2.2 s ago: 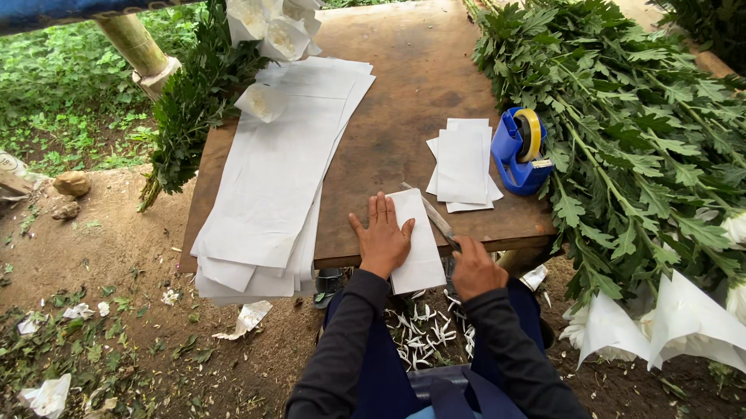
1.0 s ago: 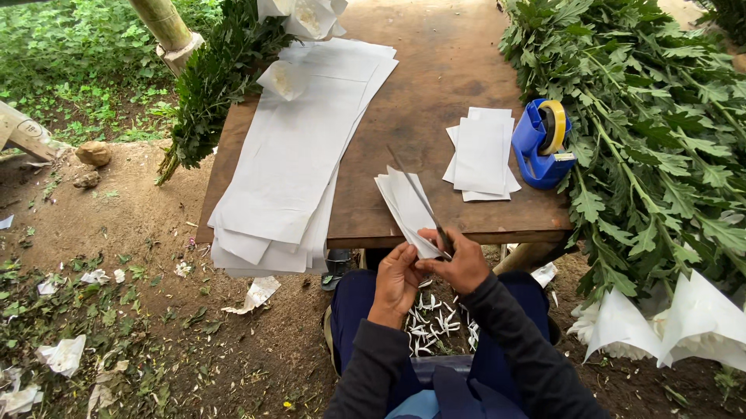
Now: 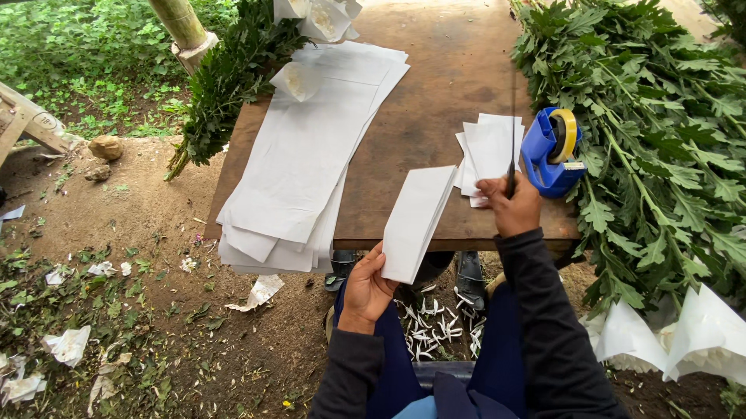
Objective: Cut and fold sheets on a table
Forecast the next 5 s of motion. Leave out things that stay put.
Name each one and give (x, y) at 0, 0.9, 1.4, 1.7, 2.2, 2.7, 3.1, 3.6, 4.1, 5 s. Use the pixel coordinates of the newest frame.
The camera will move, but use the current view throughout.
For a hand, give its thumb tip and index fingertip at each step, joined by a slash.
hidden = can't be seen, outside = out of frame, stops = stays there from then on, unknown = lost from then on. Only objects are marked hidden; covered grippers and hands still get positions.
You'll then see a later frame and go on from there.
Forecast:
knife with dark handle: (513, 140) (495, 201) (476, 231) (495, 278) (453, 258) (449, 258) (449, 253) (459, 263) (443, 257) (448, 238)
small folded white paper: (417, 221) (411, 223) (412, 217) (411, 216) (410, 224) (405, 226) (401, 224) (405, 226) stops
left hand: (383, 256)/(391, 240) (414, 246)/(418, 209) (399, 247)/(411, 195) (389, 236)/(407, 192) (397, 198)/(412, 206) (417, 204)/(405, 186) (426, 213)/(397, 192) (402, 198)/(378, 184) (414, 204)/(386, 188) (416, 206)/(389, 187)
right hand: (475, 180)/(497, 192) (442, 238)/(459, 246) (465, 267)/(466, 279) (490, 301)/(492, 310) (484, 296)/(476, 273) (459, 283)/(453, 262) (463, 276)/(455, 259) (481, 294)/(475, 273) (442, 263)/(445, 251) (470, 271)/(474, 258)

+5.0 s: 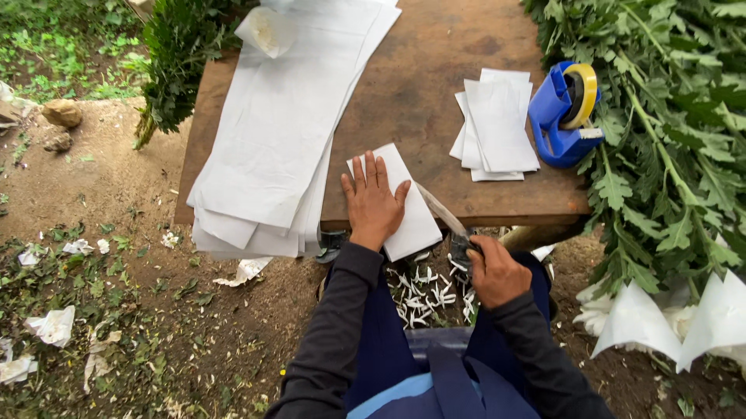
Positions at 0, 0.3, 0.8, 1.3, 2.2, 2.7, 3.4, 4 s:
knife with dark handle: (445, 216) (445, 233) (420, 211) (420, 203) (422, 195) (381, 212) (562, 134) (458, 232)
small folded white paper: (400, 204) (396, 213) (395, 214) (397, 215) (385, 215) (386, 206) (358, 236) (415, 226)
left hand: (410, 182)/(379, 160) (397, 176)/(369, 155) (403, 180)/(374, 159) (401, 178)/(373, 157) (368, 251)/(371, 249) (377, 241)/(389, 240) (324, 245)/(327, 249) (372, 243)/(359, 214)
right hand: (468, 252)/(473, 238) (466, 270)/(469, 256) (424, 233)/(430, 225) (432, 232)/(437, 223) (422, 244)/(427, 232) (393, 273)/(403, 236) (521, 152)/(554, 141) (433, 246)/(444, 235)

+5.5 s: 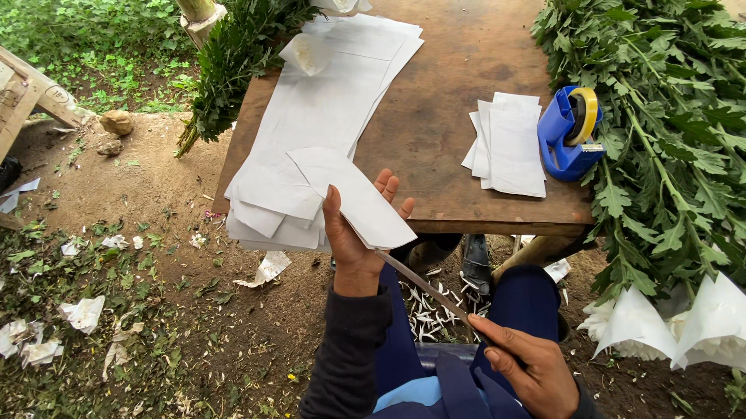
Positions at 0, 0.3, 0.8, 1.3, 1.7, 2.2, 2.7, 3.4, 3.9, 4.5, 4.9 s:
knife with dark handle: (431, 291) (435, 292) (464, 244) (453, 243) (446, 230) (452, 236) (448, 221) (432, 209) (422, 188) (440, 193) (480, 262)
small folded white paper: (353, 198) (353, 199) (401, 196) (407, 202) (403, 198) (405, 202) (408, 202) (406, 220) (408, 217) (402, 217) (433, 230)
left hand: (332, 192)/(364, 169) (339, 197)/(363, 172) (408, 205)/(404, 201) (417, 193)/(386, 178) (421, 198)/(388, 180) (421, 197)/(390, 180) (423, 205)/(399, 185) (415, 188)/(393, 169) (415, 188)/(393, 168) (367, 229)/(354, 221) (423, 229)/(414, 215)
right hand: (489, 351)/(477, 318) (483, 345)/(470, 313) (469, 277)/(466, 246) (457, 275)/(457, 249) (448, 256)/(445, 233) (464, 265)/(462, 245) (470, 255)/(468, 238) (434, 236)/(435, 218) (439, 229)/(440, 212) (450, 234)/(468, 237) (487, 300)/(495, 306)

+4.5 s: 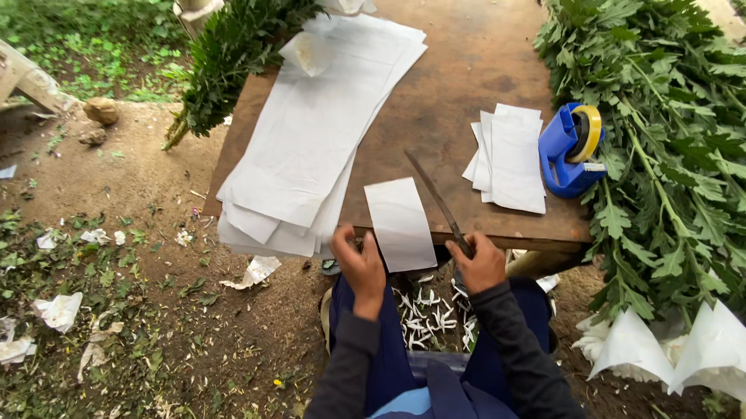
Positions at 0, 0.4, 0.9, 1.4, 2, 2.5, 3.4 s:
knife with dark handle: (441, 204) (471, 274) (516, 311) (509, 310) (491, 147) (502, 157) (502, 157)
small folded white paper: (400, 225) (432, 239) (541, 146) (562, 151) (535, 150) stops
long creased white paper sheets: (309, 126) (309, 126) (309, 126) (309, 126) (309, 126) (305, 109) (313, 89)
left hand: (364, 237)/(350, 227) (421, 238)/(412, 223) (516, 144)/(500, 132) (532, 164)/(513, 139) (318, 211)/(298, 175) (267, 174)/(267, 175) (255, 185)/(262, 169)
right hand: (447, 243)/(464, 247) (481, 311)/(489, 317) (517, 340)/(520, 353) (505, 336)/(508, 342) (504, 193)/(508, 174) (352, 213)/(344, 207) (386, 88)/(387, 88)

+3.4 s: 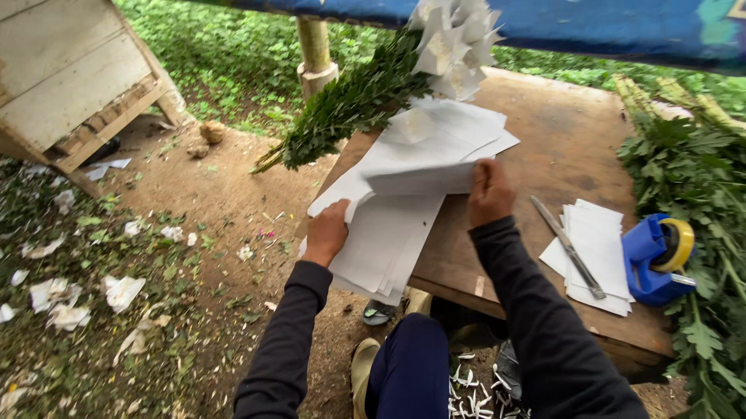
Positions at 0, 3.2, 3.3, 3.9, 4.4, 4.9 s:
knife with dark handle: (568, 247) (568, 247) (568, 247) (568, 247) (583, 240) (596, 261)
long white paper sheets: (425, 177) (597, 287) (541, 235) (501, 261) (508, 226) (510, 226)
long creased white paper sheets: (402, 151) (448, 188) stops
left hand: (339, 219)/(348, 208) (485, 143)/(508, 144) (462, 181)/(501, 188) (470, 276)/(465, 261) (466, 256)/(450, 229) (460, 317)/(444, 299)
right hand: (477, 164)/(477, 165) outside (713, 297)/(658, 288) (590, 284)/(580, 288) (592, 283)/(592, 268) (557, 328)/(568, 337)

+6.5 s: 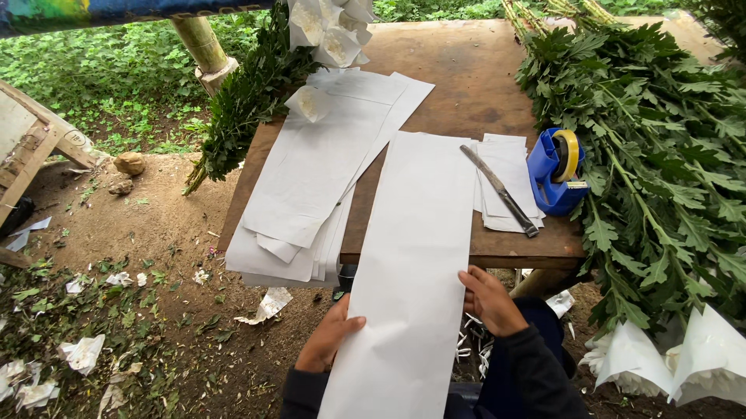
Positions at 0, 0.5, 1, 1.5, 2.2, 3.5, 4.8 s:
long white paper sheets: (410, 268) (412, 276) (418, 277) (418, 274) (426, 230) (451, 273) (421, 187)
left hand: (368, 320)/(371, 294) (374, 279)/(368, 270) (386, 262)/(378, 261) (376, 250)/(375, 257) (387, 197)/(390, 200) (395, 186)/(398, 179) (374, 273)/(390, 260)
right hand: (459, 276)/(454, 276) (447, 269)/(449, 260) (453, 261)/(454, 257) (451, 281)/(450, 276) (468, 301)/(460, 294) (539, 404)/(522, 381) (466, 268)/(463, 266)

